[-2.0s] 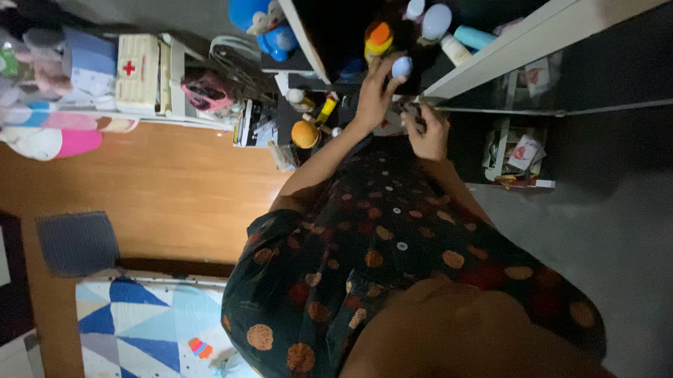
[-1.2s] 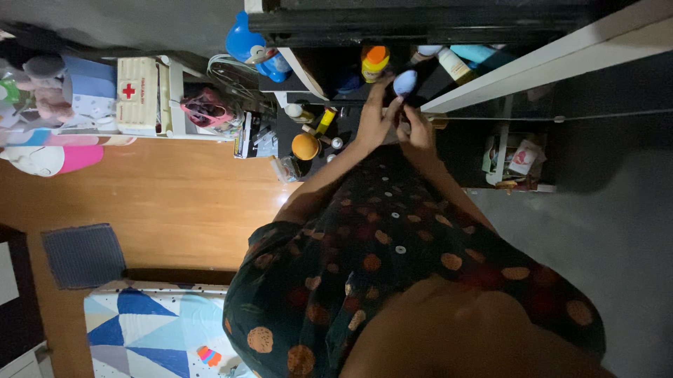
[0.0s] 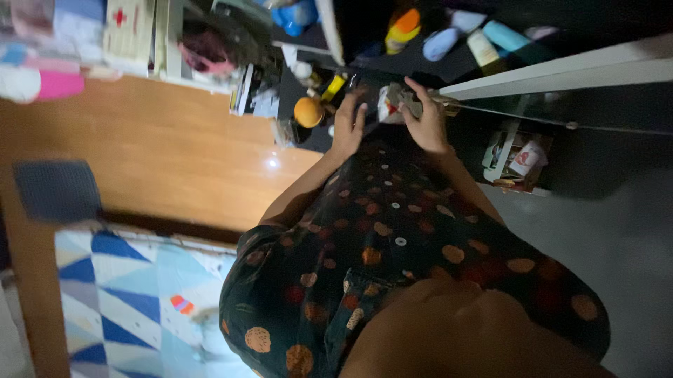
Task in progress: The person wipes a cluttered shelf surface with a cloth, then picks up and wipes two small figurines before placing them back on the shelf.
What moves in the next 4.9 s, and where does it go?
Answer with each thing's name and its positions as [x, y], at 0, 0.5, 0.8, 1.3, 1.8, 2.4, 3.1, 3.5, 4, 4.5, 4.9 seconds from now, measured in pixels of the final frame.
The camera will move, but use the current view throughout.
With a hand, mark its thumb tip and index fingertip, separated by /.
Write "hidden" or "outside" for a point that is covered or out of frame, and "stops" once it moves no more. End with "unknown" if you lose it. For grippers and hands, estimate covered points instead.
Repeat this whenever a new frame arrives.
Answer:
grey cleaning cloth: [411, 104] [366, 112] [357, 112] [368, 110] [381, 108] [426, 89] [430, 83] [420, 118] [412, 126] [406, 126] [370, 140]
small white-capped bottle: [341, 114] [341, 114] [341, 114] [342, 113] [354, 107] [408, 78] [421, 79] stops
small white-capped bottle: [332, 130] [332, 130] [332, 130] [332, 130] [333, 135] [338, 136] [392, 95] [405, 89] [408, 88] [394, 81] [394, 81]
left hand: [365, 103]/[364, 89] [313, 144]/[303, 130] [319, 153]/[309, 141] [330, 150]/[321, 137] [339, 137]/[339, 128] [337, 136]/[340, 134] [383, 108]/[389, 86] [395, 99]/[405, 83] [399, 100]/[406, 81] [370, 130]/[370, 111] [333, 158]/[321, 141]
right hand: [400, 105]/[406, 77] [358, 116]/[362, 105] [354, 119]/[351, 109] [350, 114]/[350, 108] [369, 111]/[376, 100] [417, 80]/[427, 72] [420, 83]/[434, 65] [412, 112]/[419, 100] [405, 124]/[414, 100] [399, 123]/[402, 105] [368, 143]/[357, 130]

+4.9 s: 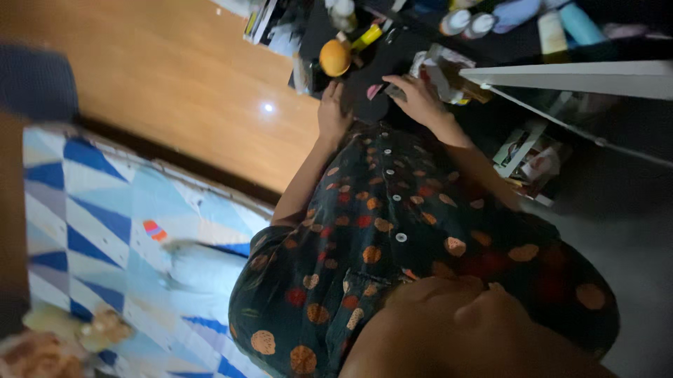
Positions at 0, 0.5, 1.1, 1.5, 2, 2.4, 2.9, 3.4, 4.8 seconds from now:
grey cleaning cloth: [397, 92] [397, 80] [419, 64] [441, 59] [438, 61] [436, 57] [440, 56] [439, 61] [437, 36]
flat pink and white packet: [374, 91] [377, 89] [380, 50] [431, 11] [475, 3] [484, 6] [477, 4] outside hidden
white-edged mirrored cabinet door: [578, 102] [578, 102] [578, 102] [578, 102] [578, 102] [578, 102] [578, 102] [578, 102] [602, 23]
left hand: [350, 105]/[341, 83] [354, 110]/[344, 100] [373, 62]/[371, 56] [419, 13]/[420, 5] [462, 3]/outside [472, 8]/outside [468, 4]/outside [460, 4]/outside [394, 34]/[399, 3]
right hand: [394, 96]/[385, 77] [387, 80]/[389, 74] [409, 46]/[415, 22] [429, 49]/[438, 34] [429, 54]/[453, 32] [427, 57]/[457, 21] [431, 60]/[460, 28] [436, 66]/[457, 33] [435, 61]/[478, 16]

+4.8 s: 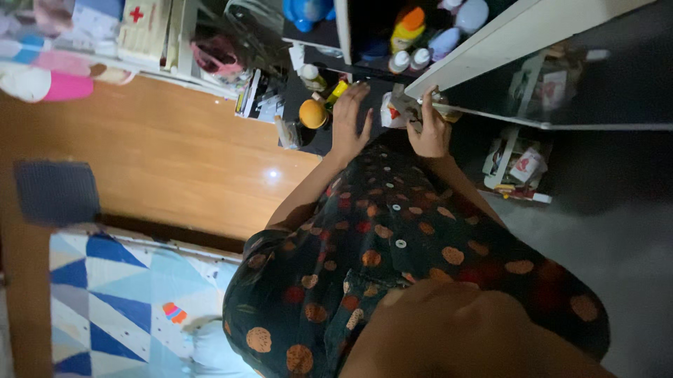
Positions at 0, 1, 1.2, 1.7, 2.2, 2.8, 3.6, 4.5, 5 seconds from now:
grey cleaning cloth: [406, 104] outside outside [343, 95] [295, 87] [289, 72] [299, 80] [259, 168] [259, 168]
white-edged mirrored cabinet door: [542, 68] [503, 12] [487, 20] [226, 71] stops
small yellow bottle: [338, 90] [338, 90] [338, 90] [338, 90] [338, 90] [291, 57] [289, 55] [235, 141] [235, 141]
slim pale pink cosmetic tube: hidden hidden hidden hidden [304, 84] [304, 84] [304, 84] [334, 105] [314, 147]
left hand: [369, 110]/[367, 88] [362, 122]/[352, 100] [356, 142]/[344, 121] [345, 156]/[333, 137] [335, 149]/[325, 121] [333, 153]/[324, 124] [328, 153]/[317, 128] [323, 152]/[316, 125] [314, 125]/[313, 127]
right hand: [409, 122]/[434, 85] [391, 90]/[400, 47] [387, 93]/[397, 51] [375, 129]/[373, 115] [352, 119]/[346, 108] [347, 113]/[342, 95] [352, 119]/[345, 108] [355, 124]/[353, 121] [347, 155]/[342, 153]

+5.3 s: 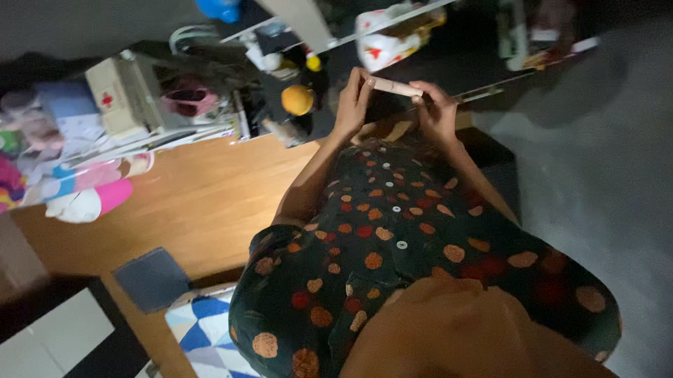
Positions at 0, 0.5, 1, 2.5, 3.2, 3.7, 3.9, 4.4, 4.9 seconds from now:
slim pale pink cosmetic tube: [396, 87] [472, 134] [497, 111] [482, 101] hidden hidden hidden hidden hidden
left hand: [371, 80]/[369, 81] [456, 133]/[453, 116] [435, 123]/[432, 98] [448, 104]/[450, 82] [426, 113]/[428, 86] [425, 113]/[426, 92] [422, 120]/[428, 92] [409, 120]/[406, 89] [389, 150]/[371, 137]
right hand: [412, 100]/[413, 88] [447, 139]/[458, 130] [478, 115]/[486, 107] [458, 109]/[465, 102] [448, 101]/[450, 92] [445, 100]/[447, 94] [444, 104]/[448, 95] [437, 107]/[439, 97] [415, 134]/[410, 125]

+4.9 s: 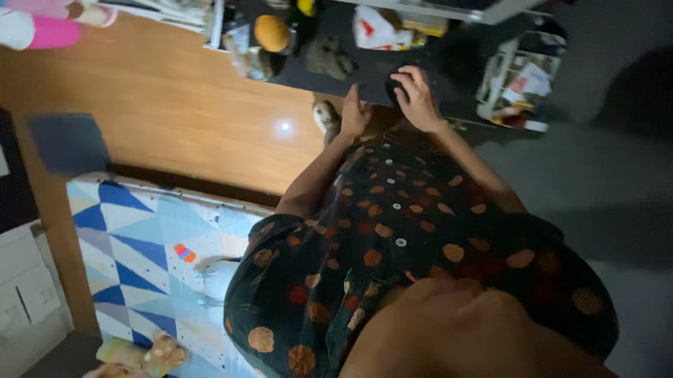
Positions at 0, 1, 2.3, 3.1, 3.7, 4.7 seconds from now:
grey cleaning cloth: [330, 58] [423, 45] [443, 24] [416, 53] [458, 52] [447, 49]
left hand: [369, 101]/[355, 79] [379, 37]/[374, 20] [392, 72]/[384, 51] [391, 78]/[384, 55] [406, 49]/[394, 13] [367, 108]/[347, 89]
right hand: [397, 88]/[394, 77] [447, 58]/[452, 47] [436, 35]/[444, 13] [412, 56]/[411, 40] [456, 62]/[458, 45] [443, 69]/[458, 47]

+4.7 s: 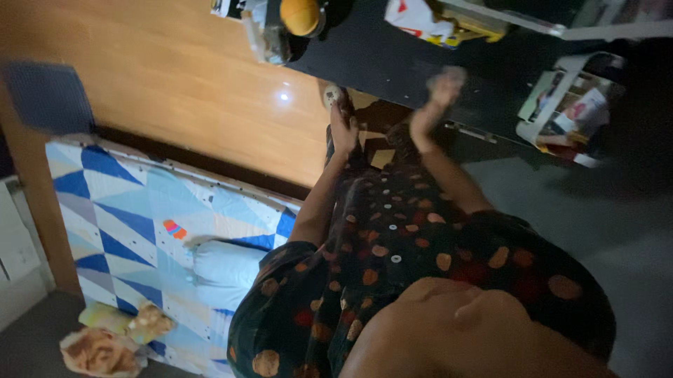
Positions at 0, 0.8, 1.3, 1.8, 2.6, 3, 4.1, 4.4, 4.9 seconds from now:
grey cleaning cloth: [447, 82] [409, 67] [433, 41] [451, 63] [360, 72] [399, 88] [406, 61] [343, 46] [393, 57]
clear spray bottle with white trigger: [262, 39] [262, 39] [329, 52] [316, 70] [313, 81] [330, 88] [327, 78] [294, 75] [304, 87]
jar with round orange top: [300, 14] [300, 14] [300, 14] [300, 14] [300, 14] [408, 48] [462, 93] stops
left hand: [353, 116]/[332, 94] [346, 96]/[316, 81] [355, 64]/[339, 49] [345, 87]/[335, 77] [344, 96]/[336, 90] [356, 103]/[349, 96] [356, 99]/[346, 84] [332, 91]/[321, 78] [345, 93]/[332, 79]
right hand: [438, 96]/[457, 74] [414, 77]/[411, 62] [435, 54]/[431, 30] [445, 75]/[451, 55] [367, 63]/[374, 44] [402, 77]/[408, 71] [398, 61]/[407, 38] [336, 59]/[331, 38] [387, 49]/[389, 38]

